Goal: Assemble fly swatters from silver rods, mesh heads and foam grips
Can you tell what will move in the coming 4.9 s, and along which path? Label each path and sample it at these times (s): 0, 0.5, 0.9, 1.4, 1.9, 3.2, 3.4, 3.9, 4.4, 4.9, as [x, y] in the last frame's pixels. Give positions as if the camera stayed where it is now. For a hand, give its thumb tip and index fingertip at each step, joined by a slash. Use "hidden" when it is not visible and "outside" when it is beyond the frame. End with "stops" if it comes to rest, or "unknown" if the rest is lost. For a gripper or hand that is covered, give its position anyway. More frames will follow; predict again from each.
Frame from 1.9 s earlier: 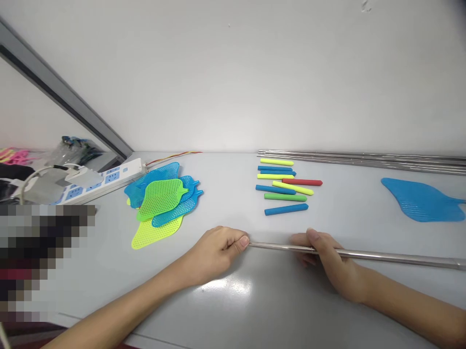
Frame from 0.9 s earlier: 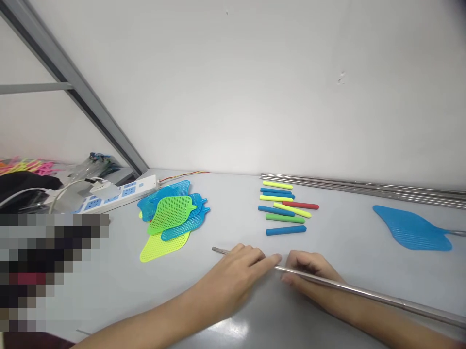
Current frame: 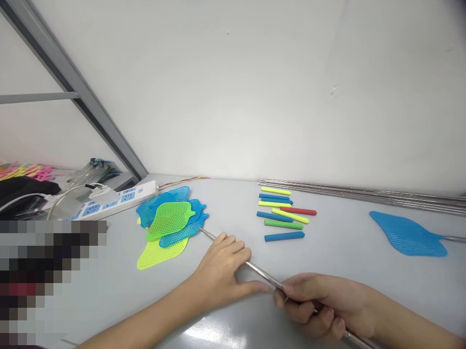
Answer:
silver metal rod: [295, 296] [279, 315] [281, 317] [281, 321] [283, 324] [283, 319] stops
left hand: [270, 293]/[242, 274] [276, 323]/[238, 295] [273, 321]/[239, 301] [274, 321]/[242, 307] [272, 318]/[246, 311] [269, 312]/[246, 299] [269, 310]/[245, 287] [261, 297]/[235, 266] [264, 311]/[236, 281] [270, 313]/[234, 283]
right hand: [287, 291]/[284, 305] [277, 305]/[296, 336] [278, 312]/[296, 341] [279, 314]/[297, 344] [279, 315]/[296, 344] [275, 303]/[293, 336] [276, 300]/[292, 331] [277, 303]/[294, 334] [275, 304]/[291, 338] [278, 304]/[295, 337]

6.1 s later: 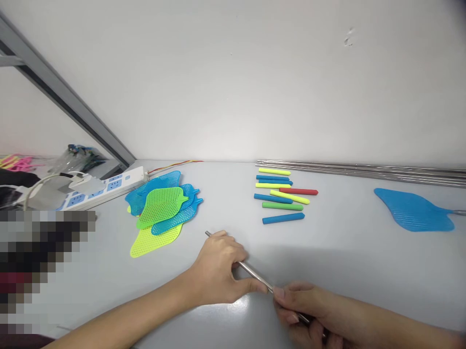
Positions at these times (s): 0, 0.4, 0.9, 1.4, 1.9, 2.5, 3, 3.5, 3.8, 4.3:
silver metal rod: [282, 299] [283, 300] [283, 300] [285, 300] [286, 303] [287, 305] [287, 300] [281, 293] [282, 286] [306, 248]
left hand: [266, 289]/[231, 275] [264, 285]/[234, 278] [263, 286]/[236, 283] [265, 289]/[240, 288] [262, 290]/[241, 290] [260, 291]/[244, 294] [262, 289]/[245, 292] [263, 280]/[240, 266] [243, 240]/[241, 245] [242, 234]/[236, 239]
right hand: [274, 283]/[294, 319] [274, 286]/[293, 321] [274, 285]/[292, 320] [273, 288]/[291, 321] [272, 287]/[290, 323] [271, 288]/[288, 324] [270, 282]/[286, 319] [274, 279]/[279, 315] [274, 268]/[272, 296] [286, 248]/[292, 262]

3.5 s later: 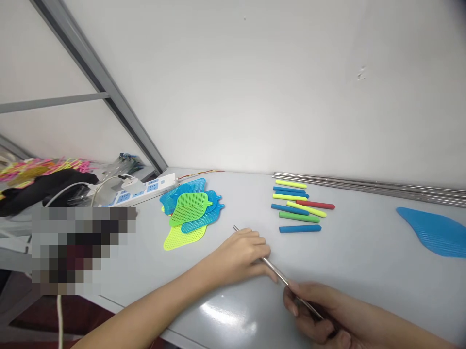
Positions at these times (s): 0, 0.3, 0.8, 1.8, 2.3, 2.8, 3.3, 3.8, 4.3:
silver metal rod: [299, 296] [300, 288] [323, 256] [334, 257] [335, 260] [340, 265] [344, 268] [352, 274] [357, 277]
left hand: [281, 281]/[259, 266] [263, 243]/[260, 247] [261, 237]/[255, 242] [268, 254]/[260, 262] [265, 260]/[261, 269] [263, 263]/[262, 271] [264, 263]/[261, 272] [265, 268]/[263, 275] [269, 268]/[264, 274]
right hand: [291, 282]/[296, 314] [292, 271]/[289, 296] [303, 253]/[309, 268] [309, 255]/[327, 271] [310, 261]/[321, 278] [309, 264]/[323, 282] [309, 267]/[330, 285] [307, 268]/[326, 289] [306, 271]/[324, 291]

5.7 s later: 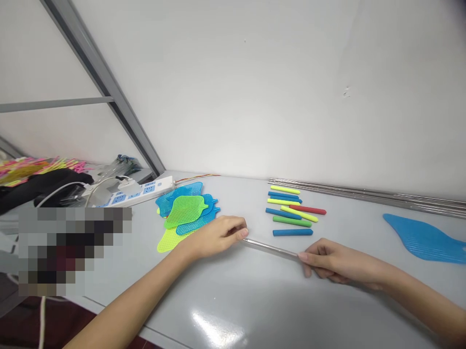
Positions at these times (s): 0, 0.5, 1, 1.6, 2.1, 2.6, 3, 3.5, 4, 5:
silver metal rod: [335, 267] [338, 264] [341, 265] [342, 265] [342, 265] [343, 268] [344, 270] [345, 273] [345, 273] [339, 274]
left hand: [247, 228]/[239, 241] [249, 227]/[241, 241] [249, 238]/[243, 241] [245, 231]/[245, 237] [249, 237]/[241, 245] [248, 244]/[244, 253] [248, 248]/[244, 257] [251, 254]/[247, 263] [253, 256]/[250, 266] [258, 251]/[251, 261]
right hand: [300, 256]/[310, 278] [302, 248]/[311, 274] [304, 249]/[312, 276] [303, 249]/[311, 274] [304, 250]/[312, 275] [302, 258]/[317, 280] [300, 261]/[318, 283] [300, 266]/[317, 286] [299, 268]/[318, 287] [292, 264]/[309, 288]

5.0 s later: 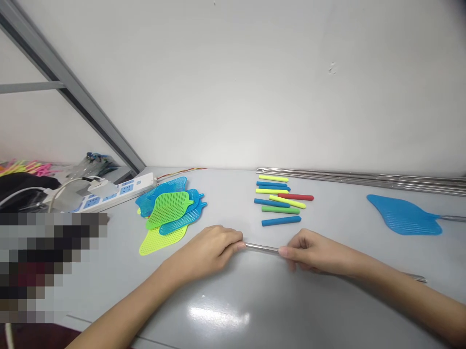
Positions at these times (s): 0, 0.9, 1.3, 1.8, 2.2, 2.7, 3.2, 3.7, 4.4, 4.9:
silver metal rod: [324, 260] [325, 259] [325, 259] [325, 260] [326, 260] [326, 259] [326, 259] [329, 261] [332, 263] [336, 265]
left hand: [245, 245]/[239, 255] [232, 238]/[239, 244] [237, 231]/[247, 232] [233, 232]/[236, 238] [240, 234]/[242, 241] [240, 242]/[239, 252] [240, 239]/[238, 252] [229, 247]/[234, 257] [236, 253]/[237, 264] [241, 255]/[242, 265]
right hand: [279, 255]/[297, 276] [281, 251]/[296, 275] [281, 251]/[297, 275] [281, 250]/[298, 275] [281, 249]/[296, 274] [282, 249]/[296, 274] [282, 249]/[296, 273] [283, 252]/[305, 276] stops

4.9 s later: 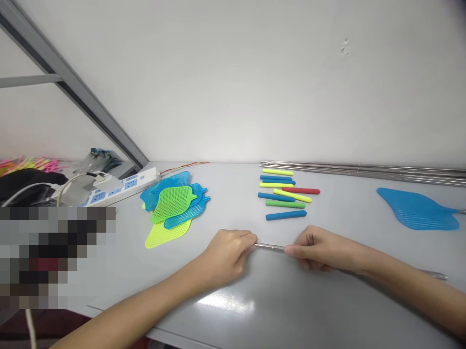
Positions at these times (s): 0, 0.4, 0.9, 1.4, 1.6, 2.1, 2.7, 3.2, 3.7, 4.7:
left hand: [244, 249]/[246, 258] [248, 253]/[251, 262] [255, 246]/[252, 261] [250, 220]/[261, 235] [242, 209]/[262, 228] [243, 212]/[264, 229] [251, 224]/[260, 231] [244, 217]/[265, 227] [240, 212]/[263, 222] [258, 236]/[260, 230]
right hand: [287, 253]/[312, 270] [285, 254]/[312, 273] [285, 249]/[309, 272] [286, 243]/[307, 269] [286, 242]/[307, 269] [288, 241]/[308, 268] stops

